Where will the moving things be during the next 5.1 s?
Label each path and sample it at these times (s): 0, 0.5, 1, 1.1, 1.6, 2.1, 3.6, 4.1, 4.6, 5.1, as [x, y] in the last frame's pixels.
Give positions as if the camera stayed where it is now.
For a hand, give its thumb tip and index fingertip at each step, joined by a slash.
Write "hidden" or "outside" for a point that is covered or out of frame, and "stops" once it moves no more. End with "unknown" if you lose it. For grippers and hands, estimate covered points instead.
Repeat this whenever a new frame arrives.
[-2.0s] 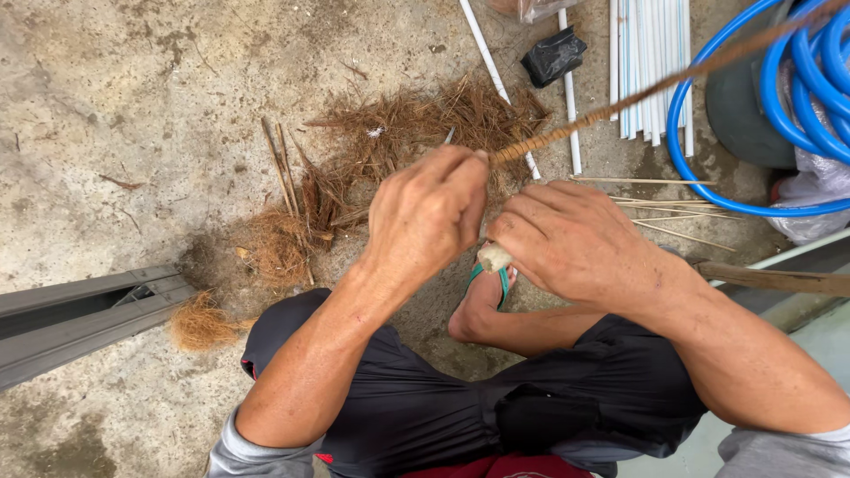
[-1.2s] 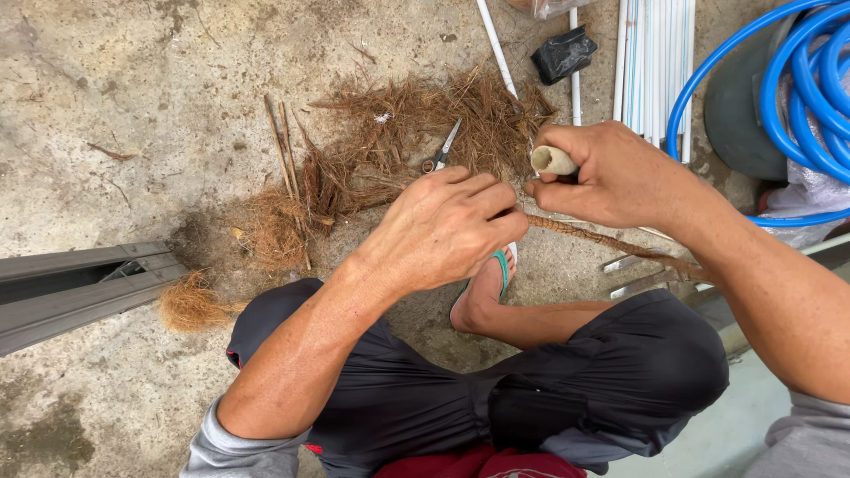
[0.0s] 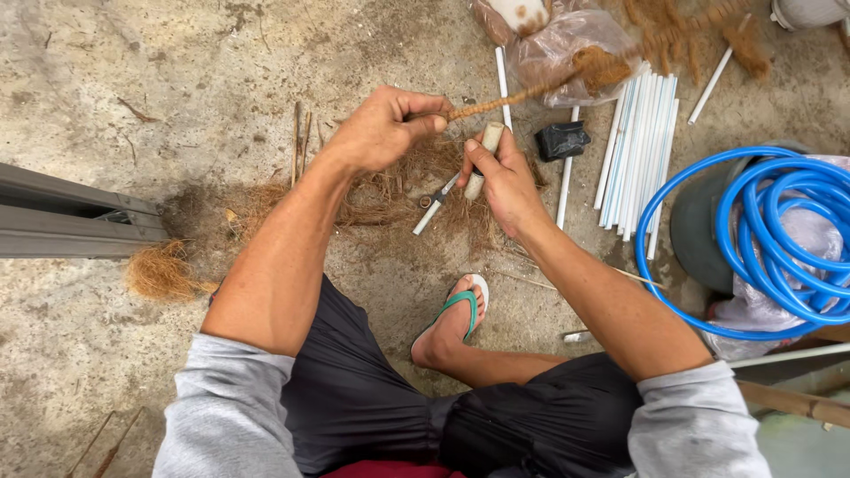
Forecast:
stick wrapped in brown coconut fiber: [511, 98] [520, 61] [550, 90] [568, 96] [711, 199] [567, 192] [511, 38] [542, 62] [532, 134] [561, 172]
pale tube spool of thread: [485, 157] [475, 170] [467, 192] [469, 194] [551, 111] [547, 124] [506, 139] [471, 177] [553, 79] [541, 95]
left hand: [442, 128]/[452, 115] [453, 116]/[453, 97] [464, 122]/[466, 119] [469, 126]/[470, 122] [490, 161]/[493, 155] [479, 145]/[507, 140] [454, 89]/[459, 78] [464, 98]/[466, 94] [490, 128]/[494, 122] [478, 133]/[503, 130]
right hand: [470, 142]/[472, 143] [450, 171]/[467, 159] [463, 195]/[465, 178] [471, 198]/[469, 179] [518, 136]/[548, 128] [513, 140]/[535, 147] [472, 142]/[491, 140] [459, 170]/[469, 160] [520, 92]/[545, 84] [507, 114]/[534, 120]

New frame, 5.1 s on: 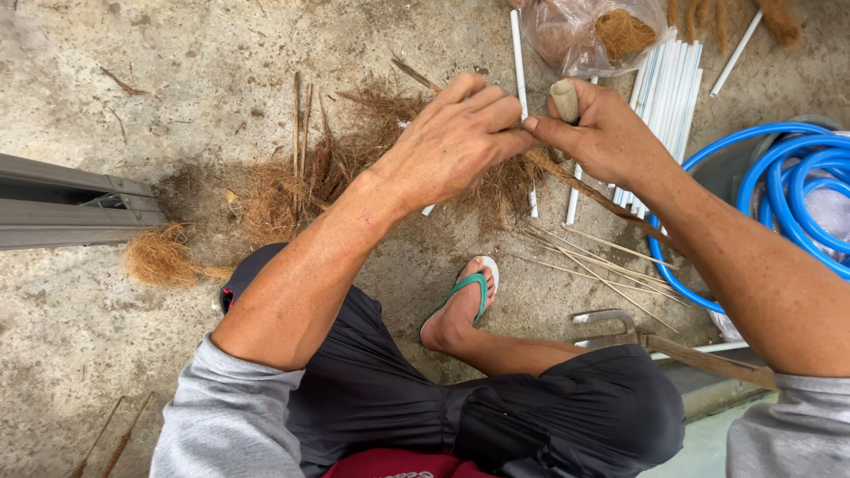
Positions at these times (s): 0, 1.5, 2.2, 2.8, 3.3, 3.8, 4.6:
stick wrapped in brown coconut fiber: [584, 189] [488, 0] [554, 18] [546, 17] [546, 23] [537, 30] [493, 21]
pale tube spool of thread: [567, 106] [570, 71] [575, 74] [576, 78] [573, 84] [581, 80] [526, 151]
left hand: [500, 143]/[526, 141] [460, 61]/[462, 48] [487, 96]/[483, 85] [497, 86]/[506, 87] [501, 106]/[510, 83] [495, 97]/[499, 75] [467, 67]/[470, 62]
right hand: [530, 123]/[558, 131] [527, 60]/[532, 74] [516, 63]/[515, 77] [520, 59]/[511, 73] [517, 66]/[510, 83] [529, 64]/[522, 73] [478, 151]/[518, 156]

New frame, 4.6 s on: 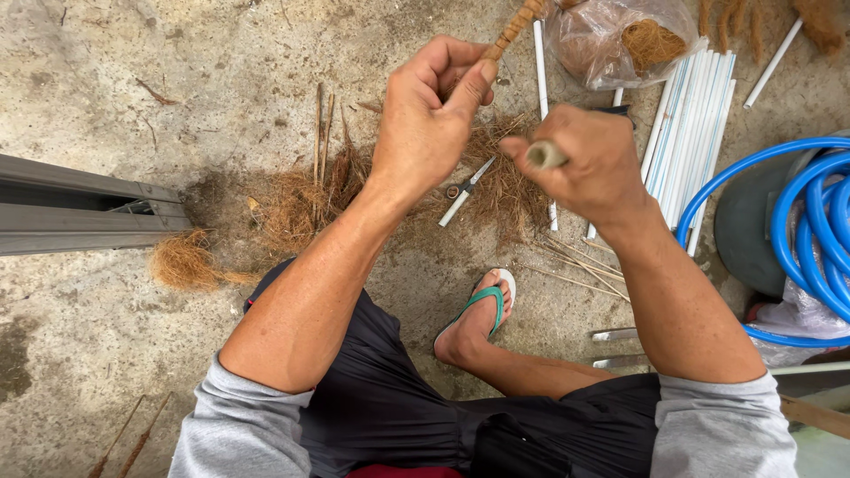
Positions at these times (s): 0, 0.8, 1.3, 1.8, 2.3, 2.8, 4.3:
stick wrapped in brown coconut fiber: [518, 24] [732, 153] [609, 210] [586, 235] [565, 231] [512, 23] [549, 54]
pale tube spool of thread: [547, 155] [579, 189] [597, 128] [585, 132] [545, 123] [521, 132] [468, 201]
left hand: [490, 71]/[493, 65] [516, 139]/[535, 146] [540, 180]/[572, 163] [514, 145]/[539, 139] [452, 79]/[490, 87] [470, 82]/[481, 70] [471, 92]/[469, 93]
right hand: [498, 155]/[539, 160] [546, 167]/[582, 164] [561, 159]/[594, 152] [546, 144]/[571, 164] [523, 121]/[525, 124] [503, 125]/[504, 125] [468, 193]/[475, 182]

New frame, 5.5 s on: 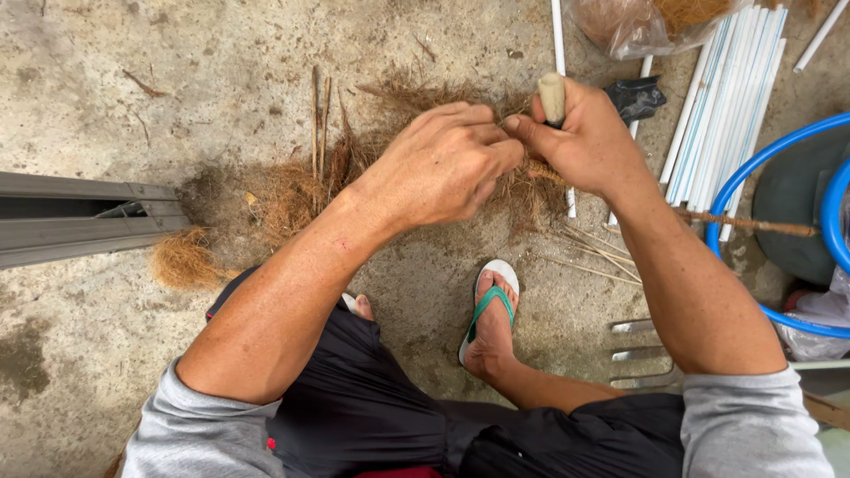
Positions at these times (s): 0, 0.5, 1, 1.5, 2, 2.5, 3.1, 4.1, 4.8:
stick wrapped in brown coconut fiber: [551, 174] [566, 199] [495, 178] [448, 115] [369, 95] [356, 92] [366, 91] [284, 178] [283, 196]
pale tube spool of thread: [552, 104] [514, 93] [503, 62] [486, 54] [498, 61] [470, 78] [454, 88] [443, 118] [451, 201]
left hand: [486, 167]/[493, 164] [466, 123]/[477, 118] [455, 106]/[433, 92] [437, 73]/[430, 85] [383, 49]/[389, 57] [366, 53]/[375, 70] [371, 78]/[380, 91] [413, 189]/[411, 189] [404, 130]/[399, 125]
right hand: [509, 120]/[538, 125] [484, 115]/[500, 116] [466, 58]/[482, 77] [446, 42]/[465, 67] [444, 70]/[477, 88] [423, 89]/[461, 106] [412, 104]/[448, 115] [420, 152]/[434, 139] [425, 188]/[460, 181]

